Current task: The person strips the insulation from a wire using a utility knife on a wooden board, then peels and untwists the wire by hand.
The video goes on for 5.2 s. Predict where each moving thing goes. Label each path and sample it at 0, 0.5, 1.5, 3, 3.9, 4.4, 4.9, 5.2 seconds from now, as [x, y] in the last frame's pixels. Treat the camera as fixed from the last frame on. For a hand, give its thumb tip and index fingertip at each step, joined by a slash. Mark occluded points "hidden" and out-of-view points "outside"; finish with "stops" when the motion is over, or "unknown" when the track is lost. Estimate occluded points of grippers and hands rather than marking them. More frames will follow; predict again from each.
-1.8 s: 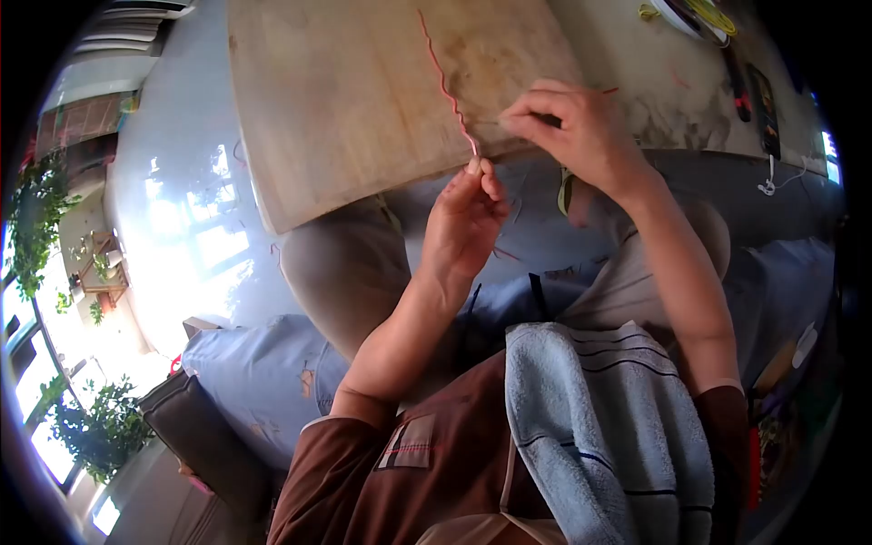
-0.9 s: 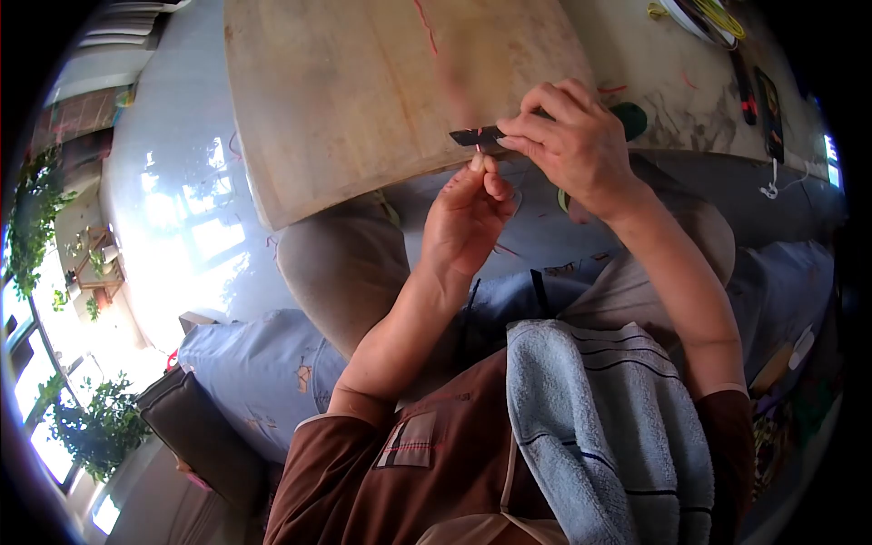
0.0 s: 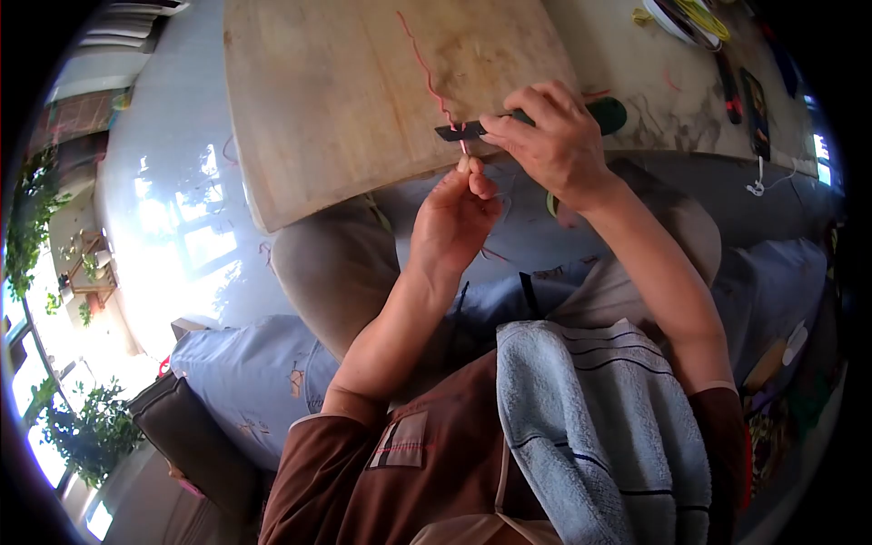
red twisted wire: [431, 87] [456, 68] [480, 82] [478, 84] stops
utility knife with dark blade and green handle: [515, 119] [513, 133] [535, 109] [565, 151] [547, 128] [548, 133] [540, 132] [548, 128]
left hand: [462, 163]/[472, 166] [466, 172]/[478, 178] [479, 163]/[501, 168] [500, 159]/[516, 169] stops
right hand: [501, 135]/[502, 128] [515, 137]/[516, 129] [523, 118]/[522, 103] [562, 165]/[559, 147] [532, 143]/[531, 130] [543, 149]/[542, 136] [535, 145]/[538, 134] [534, 146]/[533, 134]

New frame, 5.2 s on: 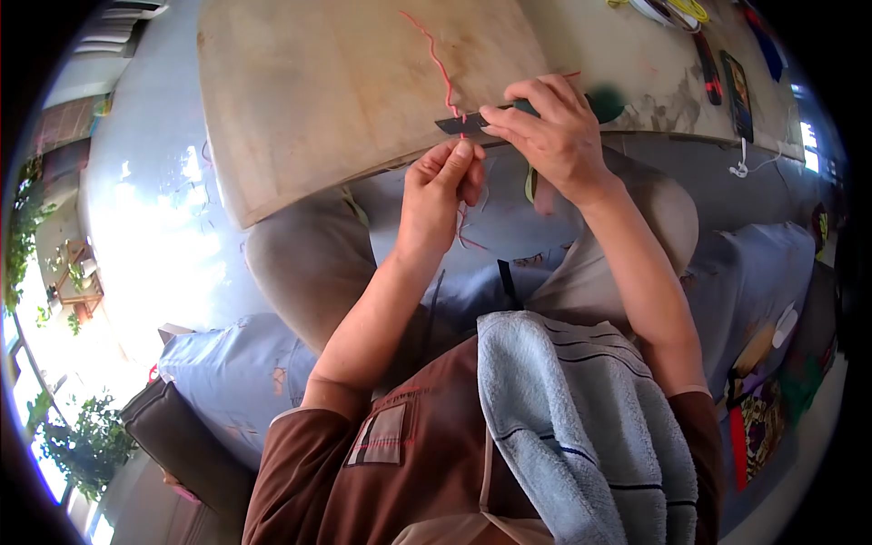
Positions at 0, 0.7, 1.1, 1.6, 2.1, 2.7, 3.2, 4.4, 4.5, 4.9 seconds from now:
right hand: [501, 129]/[498, 117] [500, 130]/[494, 115] [496, 125]/[492, 107] [516, 126]/[515, 111] [508, 126]/[504, 110] [507, 124]/[503, 108] [512, 133]/[508, 118] [506, 113]/[508, 102] stops

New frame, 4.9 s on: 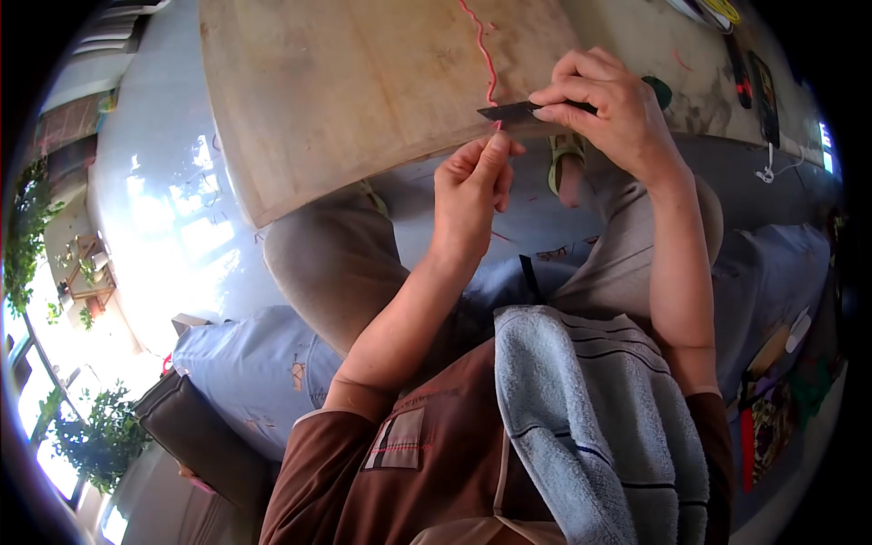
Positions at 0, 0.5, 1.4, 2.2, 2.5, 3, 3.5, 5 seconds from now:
utility knife with dark blade and green handle: [561, 105] [561, 112] [559, 109] [597, 82] [567, 106] [562, 108] [566, 111] [555, 108]
right hand: [551, 112]/[551, 100] [549, 117]/[546, 104] [553, 112]/[548, 95] [583, 83]/[580, 66] [568, 110]/[562, 95] [554, 123]/[547, 105] [555, 124]/[551, 112] [545, 117]/[548, 112]

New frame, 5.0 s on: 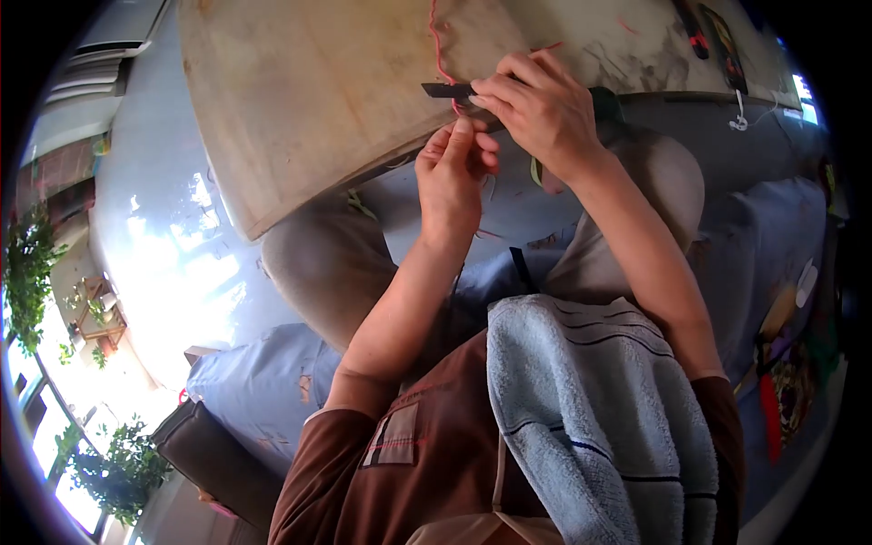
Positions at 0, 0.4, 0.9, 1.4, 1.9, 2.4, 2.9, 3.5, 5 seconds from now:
utility knife with dark blade and green handle: [496, 89] [497, 91] [498, 85] [517, 106] [520, 112] stops
right hand: [489, 99]/[491, 94] [486, 91]/[488, 85] [487, 88]/[490, 77] [509, 103]/[511, 91] [509, 111]/[510, 97] unknown

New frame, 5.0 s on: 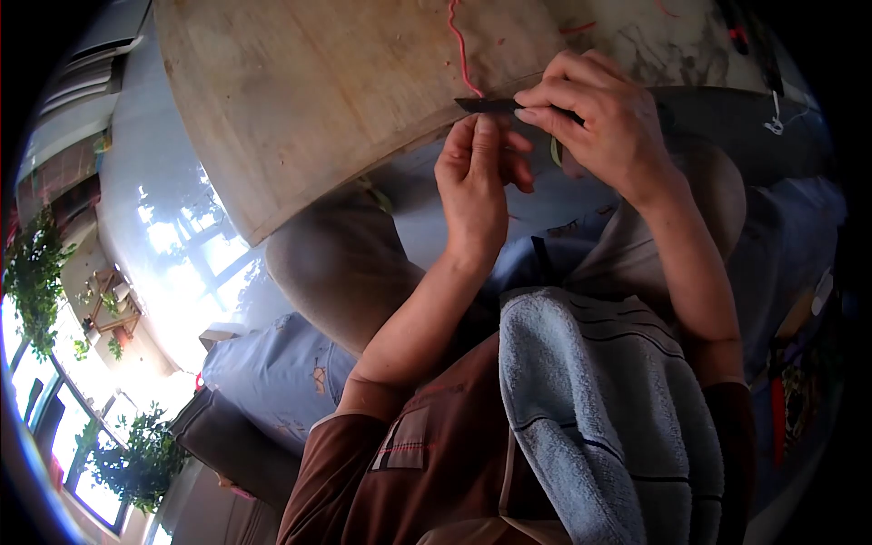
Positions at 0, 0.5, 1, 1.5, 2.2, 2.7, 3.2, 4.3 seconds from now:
utility knife with dark blade and green handle: [548, 109] [549, 112] [542, 116] [549, 109] [560, 101] [553, 96] [541, 91] [548, 78]
right hand: [537, 115]/[538, 102] [536, 115]/[538, 105] [535, 119]/[534, 107] [536, 111]/[537, 97] [541, 105]/[539, 91] [534, 100]/[537, 91] [526, 98]/[525, 82] [528, 93]/[531, 85]

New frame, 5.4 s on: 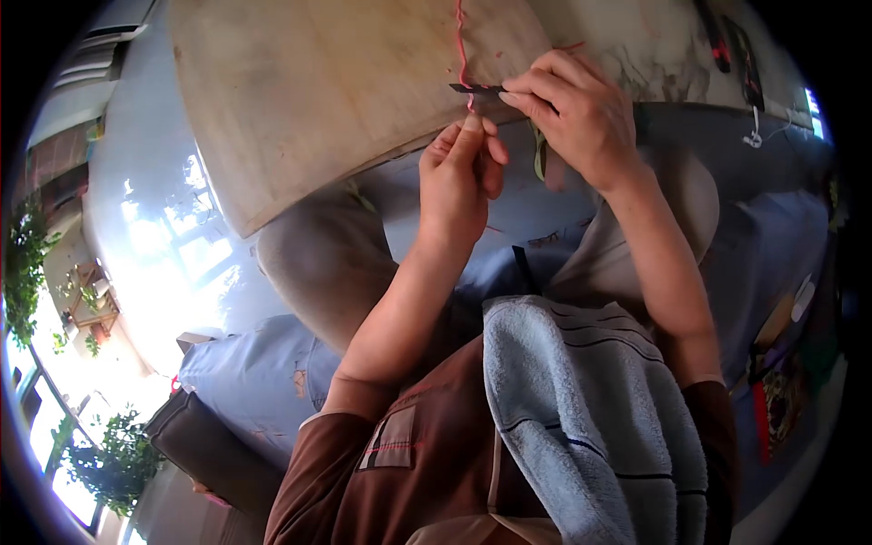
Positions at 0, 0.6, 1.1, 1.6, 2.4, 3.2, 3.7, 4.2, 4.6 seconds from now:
red twisted wire: [463, 54] [462, 51] [465, 54] [465, 57] [472, 50] [468, 46] [467, 48] [478, 48] [481, 49]
utility knife with dark blade and green handle: [530, 94] [544, 95] [534, 98] [533, 96] [554, 70] [520, 92] [521, 96] [528, 92] [531, 96]
right hand: [513, 94]/[518, 84] [537, 96]/[537, 83] [522, 101]/[522, 84] [520, 100]/[519, 91] [542, 59]/[537, 48] [528, 85]/[501, 68] [528, 93]/[503, 74] [536, 87]/[510, 65] [536, 91]/[514, 70]

